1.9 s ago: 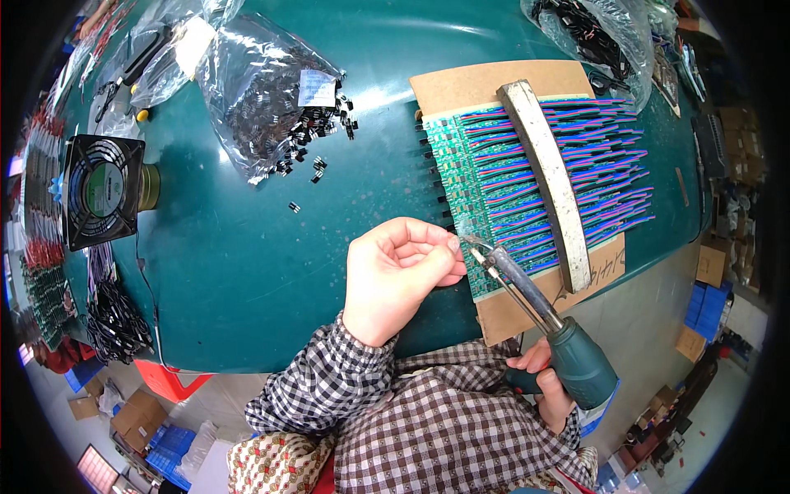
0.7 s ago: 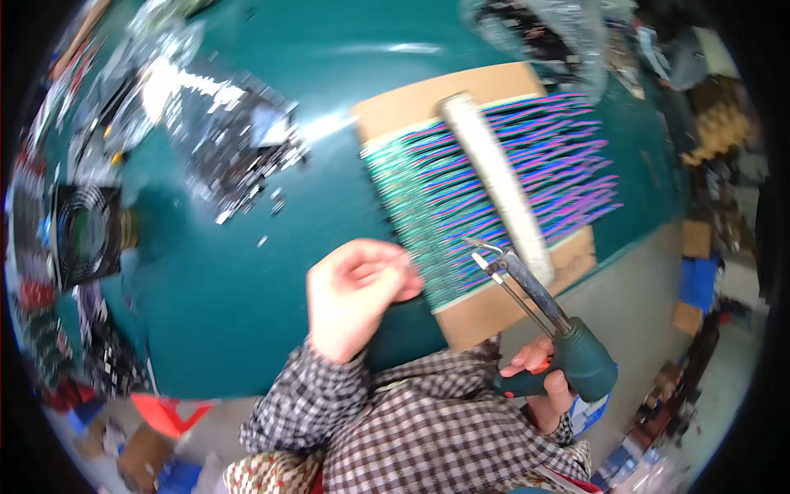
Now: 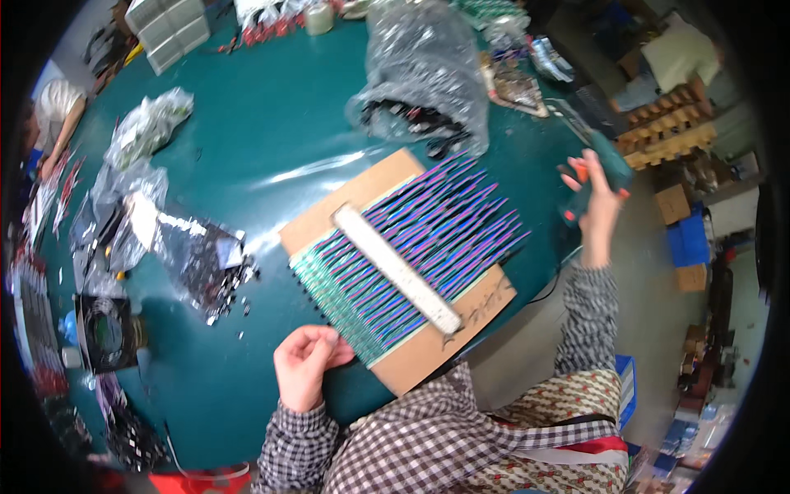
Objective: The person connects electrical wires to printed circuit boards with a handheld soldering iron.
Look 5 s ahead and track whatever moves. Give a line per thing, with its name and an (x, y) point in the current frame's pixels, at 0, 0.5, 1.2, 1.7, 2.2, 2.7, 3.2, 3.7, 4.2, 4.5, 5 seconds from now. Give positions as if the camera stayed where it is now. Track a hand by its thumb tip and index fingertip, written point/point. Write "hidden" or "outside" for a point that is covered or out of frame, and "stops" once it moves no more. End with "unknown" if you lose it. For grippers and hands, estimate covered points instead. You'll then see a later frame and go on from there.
green soldering gun: (597, 151) (488, 367) (473, 370) (474, 373) (480, 375) (483, 360) (488, 333) (493, 334) (481, 332) (455, 331) (448, 338)
right hand: (597, 160)/(591, 153) (482, 401)/(467, 389) (462, 401)/(457, 395) (462, 406)/(458, 395) (466, 407)/(463, 397) (471, 402)/(464, 388) (484, 370)/(470, 361) (491, 369)/(468, 346) (482, 367)/(460, 343) (446, 377)/(436, 343) (418, 385)/(420, 364)

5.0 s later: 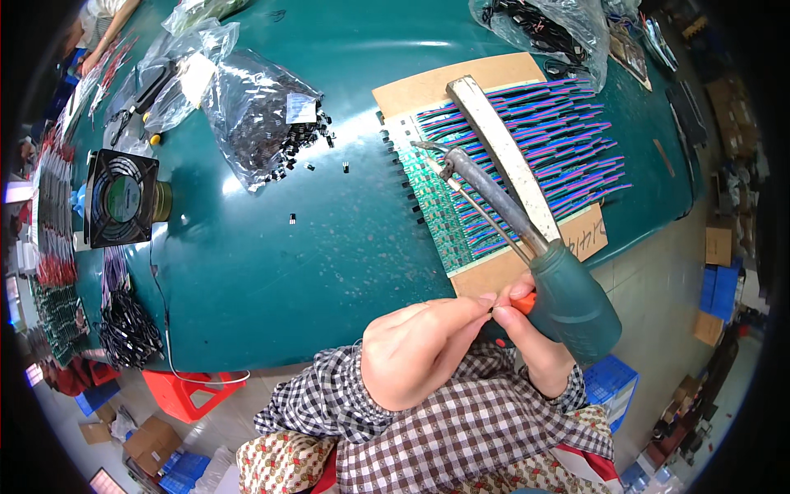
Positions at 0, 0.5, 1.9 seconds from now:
green soldering gun: (551, 262) (534, 275) (558, 321)
small black transistor: (491, 310) (474, 313) (434, 236)
left hand: (478, 323)/(472, 300) (457, 326)/(464, 311) (425, 236)/(427, 241)
right hand: (500, 313)/(511, 288) (486, 319)/(492, 305) (541, 357)/(532, 337)

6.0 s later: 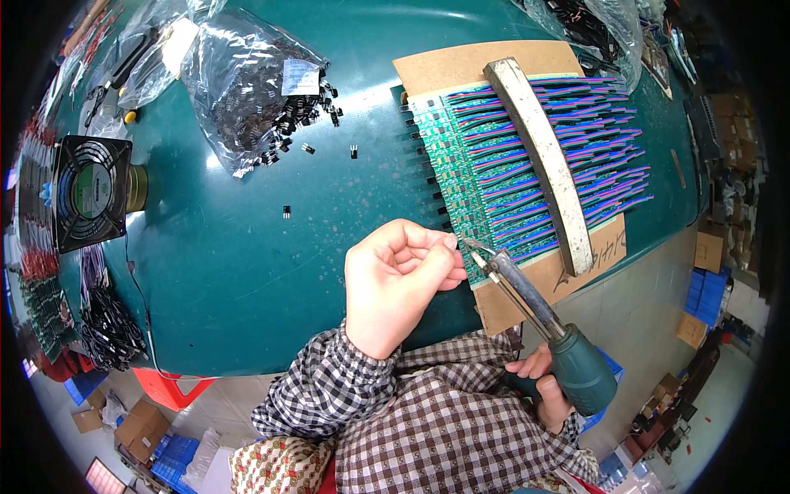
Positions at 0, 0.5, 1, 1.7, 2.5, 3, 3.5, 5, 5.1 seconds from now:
green soldering gun: (564, 343) (565, 344) (731, 270) (650, 312) (572, 339) (577, 341) (571, 340) (607, 300) (607, 298)
right hand: (541, 380)/(530, 368) (543, 380)/(533, 370) (721, 285)/(721, 254) (640, 358)/(617, 321) (552, 380)/(543, 346) (555, 384)/(544, 351) (553, 381)/(539, 360) (595, 347)/(569, 321) (596, 342)/(571, 316)

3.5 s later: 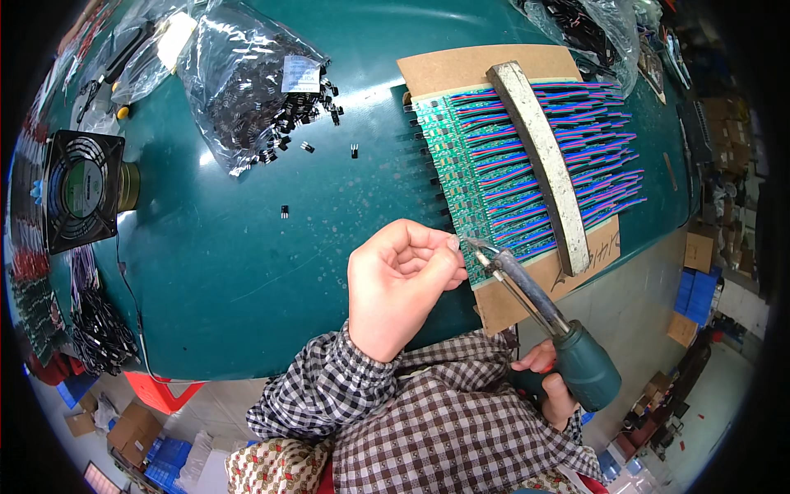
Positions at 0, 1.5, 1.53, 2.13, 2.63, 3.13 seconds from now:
green soldering gun: (568, 340) (603, 300) (603, 299) (603, 289) (584, 284) (618, 300)
small black transistor: (354, 151) (354, 151) (354, 151) (444, 248) (514, 333) (462, 272)
right hand: (552, 380)/(536, 360) (593, 346)/(566, 321) (594, 341)/(567, 316) (569, 345)/(561, 303) (520, 330)/(540, 306) (557, 344)/(569, 306)

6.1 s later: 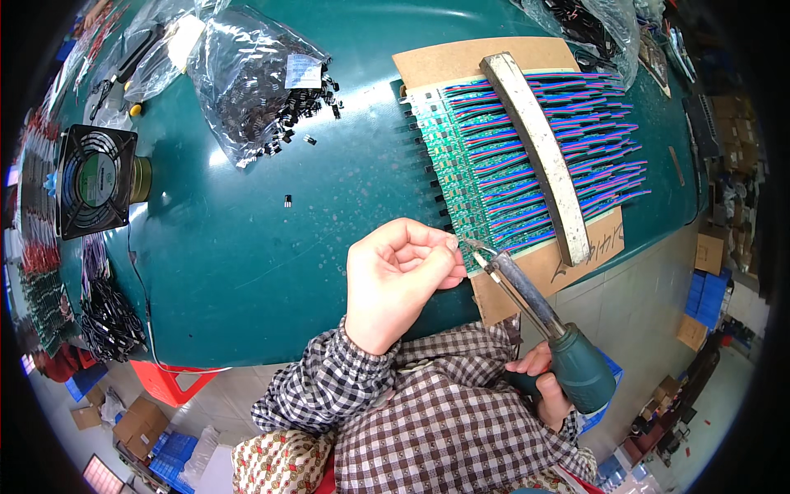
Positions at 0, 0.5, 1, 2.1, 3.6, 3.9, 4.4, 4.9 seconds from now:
green soldering gun: (564, 342) (568, 342) (575, 338) (592, 307) (590, 289) (601, 316) (577, 342) (566, 348)
small black transistor: (288, 200) (288, 200) (288, 200) hidden hidden (458, 258) stops
right hand: (542, 382)/(532, 355) (544, 380)/(534, 357) (553, 376)/(540, 361) (576, 348)/(557, 309) (527, 336)/(544, 314) (559, 361)/(562, 333) (558, 380)/(544, 350) (536, 386)/(539, 359)

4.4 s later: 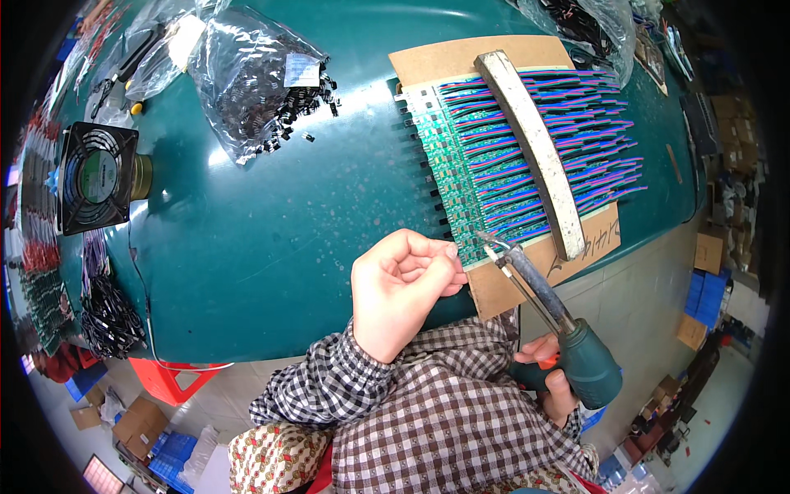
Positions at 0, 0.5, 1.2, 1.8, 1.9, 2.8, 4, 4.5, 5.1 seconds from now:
green soldering gun: (574, 337) (563, 344) (559, 344) (560, 349) (564, 349) (557, 346) (610, 276) (610, 278) (570, 288)
right hand: (555, 375)/(541, 346) (533, 381)/(536, 354) (534, 380)/(532, 347) (536, 385)/(526, 367) (540, 385)/(530, 365) (537, 381)/(525, 367) (601, 317)/(582, 284) (580, 321)/(572, 285) (517, 322)/(530, 310)

